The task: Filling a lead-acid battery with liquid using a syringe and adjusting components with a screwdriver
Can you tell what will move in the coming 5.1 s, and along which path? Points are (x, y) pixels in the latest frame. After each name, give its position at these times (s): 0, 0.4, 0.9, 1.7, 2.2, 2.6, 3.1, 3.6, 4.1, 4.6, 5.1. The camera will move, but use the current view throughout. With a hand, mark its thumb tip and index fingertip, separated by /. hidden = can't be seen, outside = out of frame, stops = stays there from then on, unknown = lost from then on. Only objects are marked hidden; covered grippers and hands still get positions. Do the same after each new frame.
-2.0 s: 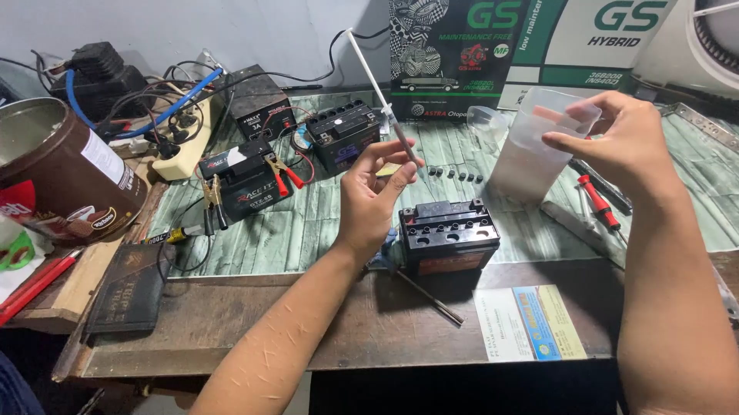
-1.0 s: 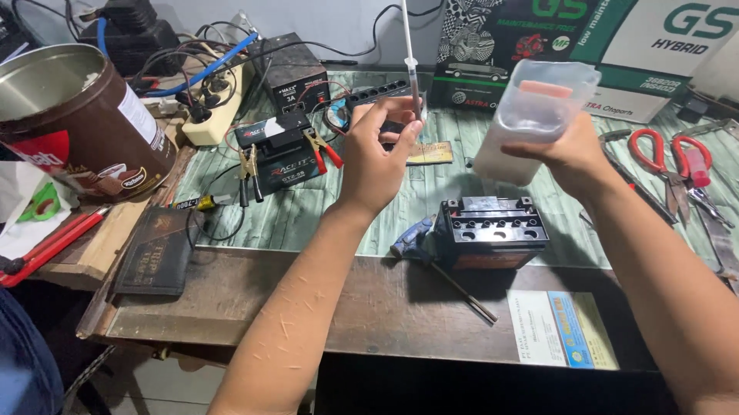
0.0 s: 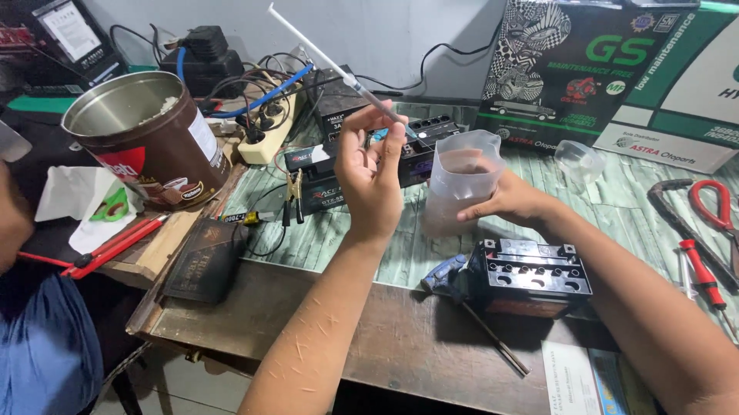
thin plastic syringe: (359, 88) (352, 84) (480, 38) (540, 87) (540, 83) (515, 98) (481, 118) (471, 128) (471, 129) (467, 138) (482, 127)
translucent plastic container: (461, 184) (462, 187) (462, 187) (466, 186) (455, 181) (445, 192) (430, 202) (426, 205) stops
left hand: (401, 125)/(388, 105) (392, 122)/(380, 102) (478, 101)/(480, 78) (480, 144)/(427, 87) (471, 223)/(445, 184) (460, 236)/(433, 191) (446, 255)/(410, 208) (446, 256)/(406, 202) stops
right hand: (456, 221)/(450, 170) (489, 216)/(467, 166) (581, 104)/(633, 15) (527, 85)/(598, 43) (529, 80)/(562, 74) (503, 91)/(582, 62) (470, 110)/(540, 40) (455, 122)/(506, 81) (457, 123)/(491, 89) (453, 130)/(479, 120) (471, 111)/(495, 90)

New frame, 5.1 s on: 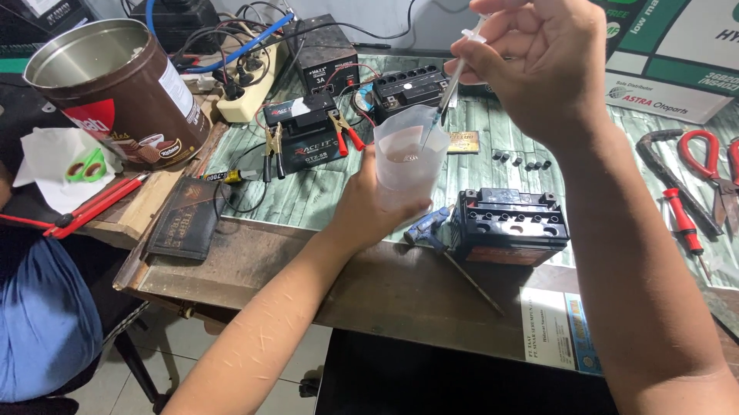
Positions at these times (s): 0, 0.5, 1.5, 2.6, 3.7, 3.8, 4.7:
thin plastic syringe: (461, 63) (441, 99) (462, 80) (600, 161) (559, 187) (557, 188) (572, 167)
translucent plastic container: (410, 161) (406, 163) (452, 148) stops
left hand: (429, 204)/(387, 153) (394, 187)/(366, 124) outside (501, 217)/(509, 168) (591, 164)/(575, 148) (589, 163)/(575, 149) (620, 137)/(591, 145)
right hand: (449, 46)/(474, 19) (431, 89)/(450, 61) (453, 67)/(478, 45) (628, 140)/(655, 126) (559, 169)/(569, 173) (557, 171)/(570, 166) (565, 174)/(586, 170)

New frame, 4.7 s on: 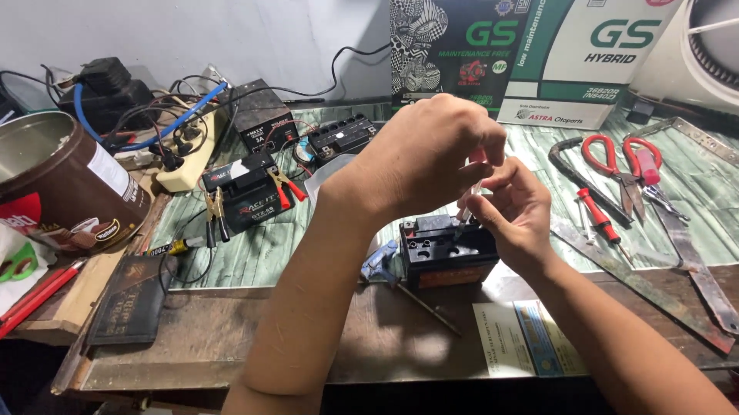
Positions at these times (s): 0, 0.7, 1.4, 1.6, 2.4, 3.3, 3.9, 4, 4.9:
thin plastic syringe: (472, 194) (471, 197) (471, 202) (468, 207) (470, 196) (479, 191) (423, 108) (401, 103) (361, 128)
left hand: (497, 165)/(477, 175) (495, 134)/(517, 52) (498, 171)/(477, 150) (487, 156)/(466, 157) (500, 138)/(503, 110) (516, 104)/(505, 115) (376, 39)/(365, 31) (342, 35)/(330, 32) (345, 58)/(346, 30)
right hand: (471, 199)/(488, 192) (471, 201)/(488, 192) (474, 196)/(473, 190) (472, 194)/(478, 189) (470, 194)/(473, 186) (486, 188)/(481, 171) (411, 105)/outside (394, 95)/outside (357, 126)/(380, 57)

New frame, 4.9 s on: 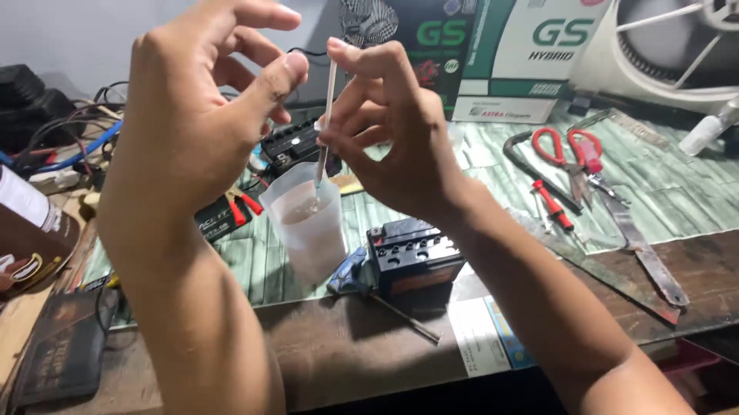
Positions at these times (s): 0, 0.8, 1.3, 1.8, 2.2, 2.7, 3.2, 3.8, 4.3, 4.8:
thin plastic syringe: (324, 136) (316, 152) (391, 91) (444, 181) (432, 189) (415, 213) (416, 218) (417, 215) (420, 199) (423, 199)
left hand: (301, 60)/(299, 30) (318, 86)/(314, 81) (301, 91)/(327, 86) (440, 142)/(426, 135) (418, 155)/(428, 153) (414, 176)/(410, 179) (452, 188)/(421, 191) (449, 170)/(424, 182) (422, 150)/(435, 127) (439, 145)/(441, 114)
right hand: (319, 133)/(340, 58) (312, 142)/(335, 139) (403, 37)/(404, 66) (452, 162)/(463, 135) (437, 176)/(448, 151) (413, 202)/(426, 181) (414, 204)/(430, 201) (420, 202)/(438, 200) stops

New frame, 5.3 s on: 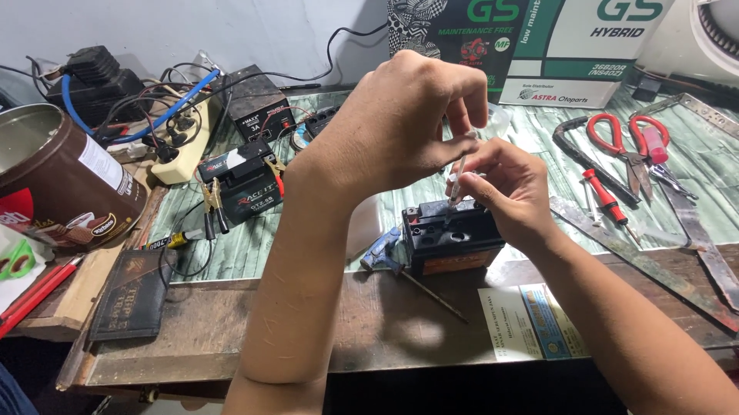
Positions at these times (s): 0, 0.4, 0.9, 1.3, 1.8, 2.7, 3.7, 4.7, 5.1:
left hand: (478, 145)/(471, 132) (471, 147)/(473, 135) (482, 122)/(480, 90) (489, 134)/(469, 131) (476, 135)/(441, 148) (491, 147)/(466, 126) (483, 122)/(445, 132) (510, 125)/(461, 127) (502, 124)/(472, 120)
right hand: (463, 178)/(465, 174) (460, 177)/(471, 178) (462, 179)/(471, 181) (460, 181)/(467, 179) (461, 180)/(464, 182) (460, 183)/(463, 184) (460, 182)/(466, 185) (459, 184)/(470, 192) (446, 189)/(466, 163)

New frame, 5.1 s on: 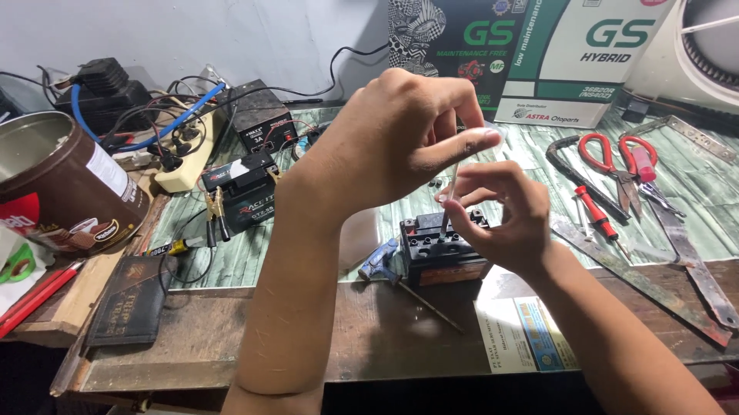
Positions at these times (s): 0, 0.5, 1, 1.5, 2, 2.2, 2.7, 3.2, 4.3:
thin plastic syringe: (448, 202) (449, 132) (377, 98) (380, 106) (373, 128) (368, 138) (399, 106) (479, 162) (448, 198)
left hand: (496, 141)/(468, 137) (380, 17)/(361, 83) (368, 10)/(340, 70) (373, 26)/(337, 77) (354, 142)/(358, 132) (347, 145)/(357, 149) (391, 150)/(372, 152) (467, 113)/(436, 129) (457, 214)/(444, 218)
right hand: (443, 201)/(462, 176) (439, 141)/(494, 46) (372, 90)/(424, 9) (370, 95)/(406, 35) (372, 113)/(392, 76) (371, 106)/(379, 99) (408, 68)/(416, 51) (504, 126)/(508, 109) (447, 182)/(449, 160)

